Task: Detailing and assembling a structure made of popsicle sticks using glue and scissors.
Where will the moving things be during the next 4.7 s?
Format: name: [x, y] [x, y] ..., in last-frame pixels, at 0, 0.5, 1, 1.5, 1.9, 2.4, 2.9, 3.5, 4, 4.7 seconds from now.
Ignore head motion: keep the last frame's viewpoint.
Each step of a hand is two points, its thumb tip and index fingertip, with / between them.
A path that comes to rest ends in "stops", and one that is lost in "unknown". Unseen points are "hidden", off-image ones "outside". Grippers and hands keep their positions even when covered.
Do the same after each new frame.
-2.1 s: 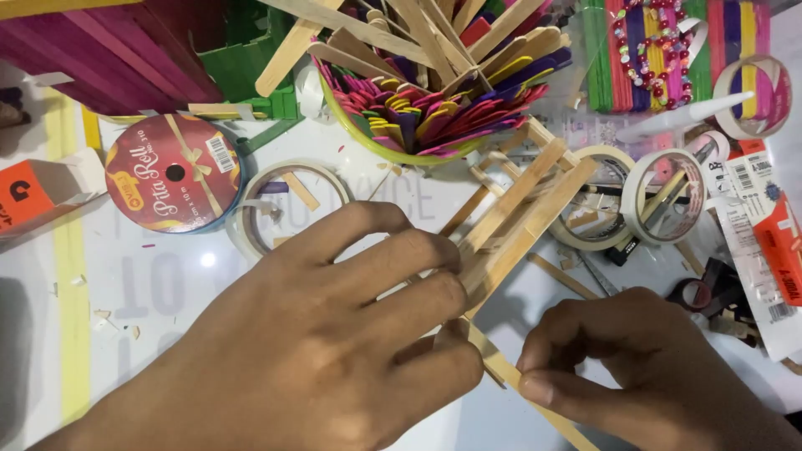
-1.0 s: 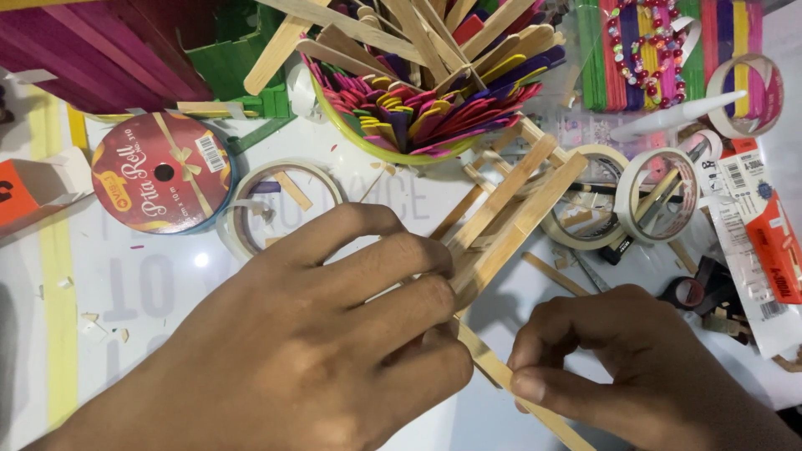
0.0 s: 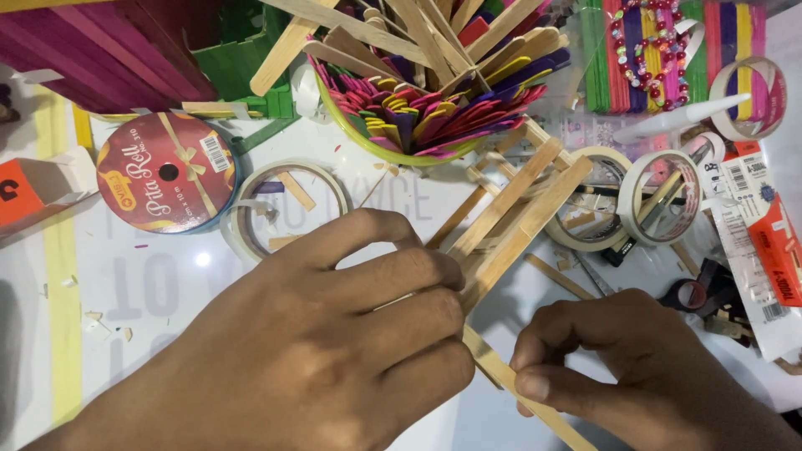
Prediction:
plain popsicle stick structure with square base: [499, 257] [498, 256] [497, 261] [495, 261] [499, 266] [537, 329] [551, 386] [558, 363] [550, 367] [556, 377]
left hand: [469, 325]/[419, 363] [468, 327]/[422, 357] [462, 317]/[421, 344] [450, 307]/[418, 338] [479, 324]/[466, 335] [521, 416]/[542, 365] [491, 329]/[507, 288] [482, 322]/[511, 252] [487, 312]/[504, 261] [499, 300]/[512, 249]
right hand: [513, 379]/[526, 396] [517, 378]/[526, 397] [513, 377]/[524, 393] [519, 384]/[516, 370] [516, 384]/[515, 372] [624, 370]/[570, 365] [624, 307]/[658, 256] [571, 301]/[590, 263] [525, 289]/[522, 274] [522, 279]/[532, 265]

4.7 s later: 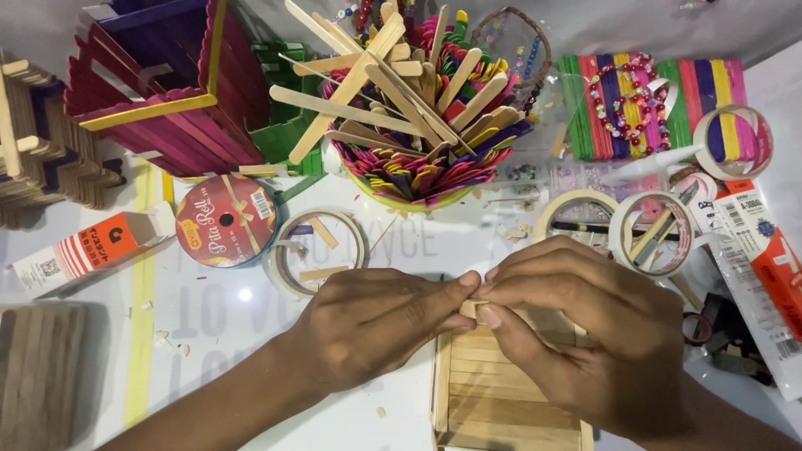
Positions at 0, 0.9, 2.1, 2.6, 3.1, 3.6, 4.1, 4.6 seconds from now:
plain popsicle stick structure with square base: [508, 382] [507, 376] [508, 365] [509, 373] [526, 373] [519, 360] [496, 351] [494, 345]
black-handled scissors: [693, 328] [693, 328] [693, 328] [693, 328] [693, 328] [650, 340] [655, 337] [661, 333]
loose plain popsicle stick: [542, 299] [542, 299] [542, 299] [542, 299] [542, 299] [542, 299] [522, 282] [491, 253]
right hand: [481, 304]/[488, 293] outside/[486, 442] outside outside [663, 396]/[640, 347] [686, 396]/[669, 351] unknown

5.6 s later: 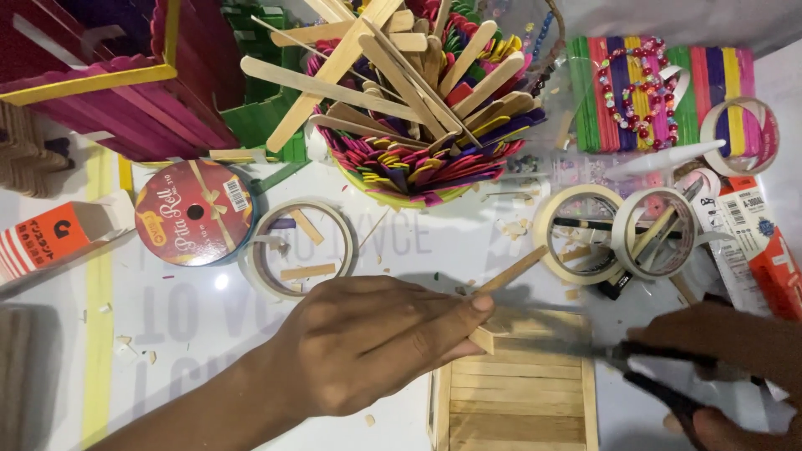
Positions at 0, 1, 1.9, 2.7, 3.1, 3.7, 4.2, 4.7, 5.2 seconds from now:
plain popsicle stick structure with square base: [516, 386] [511, 382] [511, 382] [511, 382] [512, 382] [510, 382] [513, 382] [534, 406] [531, 411]
black-handled scissors: [617, 355] hidden [559, 328] hidden hidden [610, 320] [722, 293] [757, 407] [552, 348]
loose plain popsicle stick: [514, 271] [514, 271] [514, 271] [514, 271] [514, 271] [514, 271] [514, 271] [514, 271] [523, 295]
left hand: [477, 343]/[484, 298] [450, 345]/[476, 318] [442, 351]/[473, 328] [436, 348]/[474, 323] [436, 348]/[482, 321] [473, 346]/[485, 303] [467, 338]/[463, 309] [385, 374]/[408, 297] outside
right hand: [677, 411]/[631, 321] [640, 382]/[608, 305] [661, 383]/[609, 300] [632, 389]/[588, 293] [627, 394]/[586, 300] [660, 401]/[646, 283] [687, 374]/[698, 254] [627, 380]/[622, 310] [533, 379]/[474, 278]

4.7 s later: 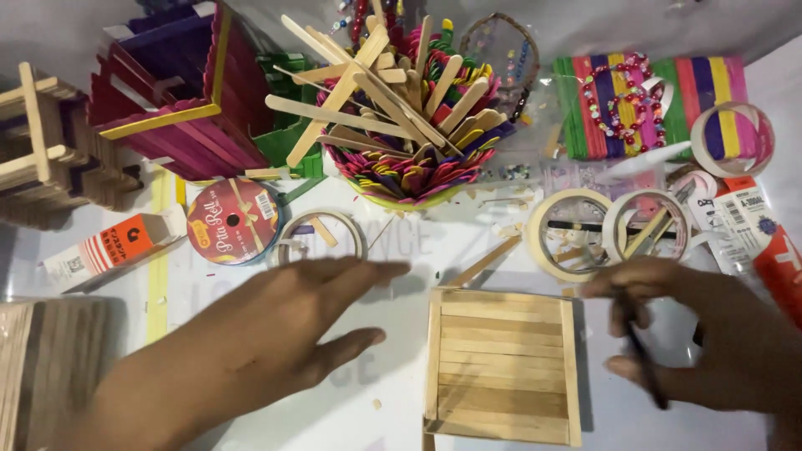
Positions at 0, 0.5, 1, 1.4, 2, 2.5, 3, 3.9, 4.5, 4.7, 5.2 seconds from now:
plain popsicle stick structure with square base: [503, 366] [499, 370] [469, 369] [428, 368] [438, 383] [450, 367] [443, 364] [432, 376] [429, 333] [435, 329] [435, 361]
black-handled scissors: [629, 326] [472, 278] [536, 274] [557, 325] [672, 301] [667, 220] [629, 306] [618, 301] [610, 297] [568, 306] [530, 281]
loose plain popsicle stick: [486, 262] [499, 279] [510, 294] [531, 301] stops
left hand: [377, 338]/[398, 277] outside/[443, 429] [374, 423]/[386, 402] [322, 369]/[342, 341] [391, 293]/[413, 278] [426, 274]/[463, 221] [421, 277]/[456, 258] [405, 289]/[455, 269] [399, 238]/[399, 209] [376, 259]/[387, 226] [337, 309]/[374, 282]
right hand: [619, 367]/[609, 300] [516, 355]/[466, 269] [567, 351]/[524, 270] [592, 418]/[528, 317] [711, 322]/[652, 310] [674, 336]/[635, 206] [631, 300]/[638, 263] [747, 398]/[708, 237] [586, 348]/[578, 299] [521, 374]/[547, 315] [499, 337]/[518, 291]

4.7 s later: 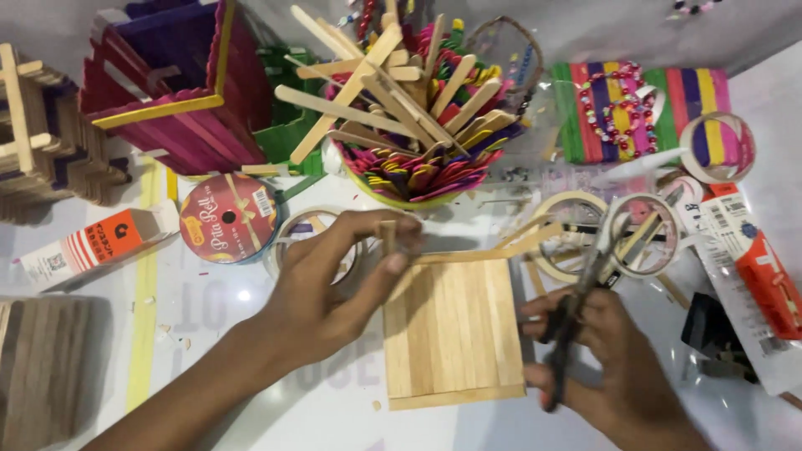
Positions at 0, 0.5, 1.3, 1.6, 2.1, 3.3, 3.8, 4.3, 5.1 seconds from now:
plain popsicle stick structure with square base: [451, 328] [446, 365] [523, 315] [495, 295] [518, 247] [531, 246] [527, 244] [521, 243] [520, 248]
black-handled scissors: [574, 307] [539, 282] [648, 278] [589, 240] [684, 321] [651, 448] outside outside outside
left hand: [399, 256]/[410, 223] [356, 306]/[393, 279] [477, 424]/[490, 404] [547, 430]/[539, 411] [529, 361]/[548, 340] [589, 366]/[629, 328] [568, 354]/[585, 368] [579, 366]/[613, 341] [563, 373]/[585, 370]
right hand: [527, 374]/[553, 316] [507, 337]/[526, 292] [615, 334]/[608, 297] [565, 296]/[583, 230] [670, 382]/[673, 312] outside/[678, 406] unknown

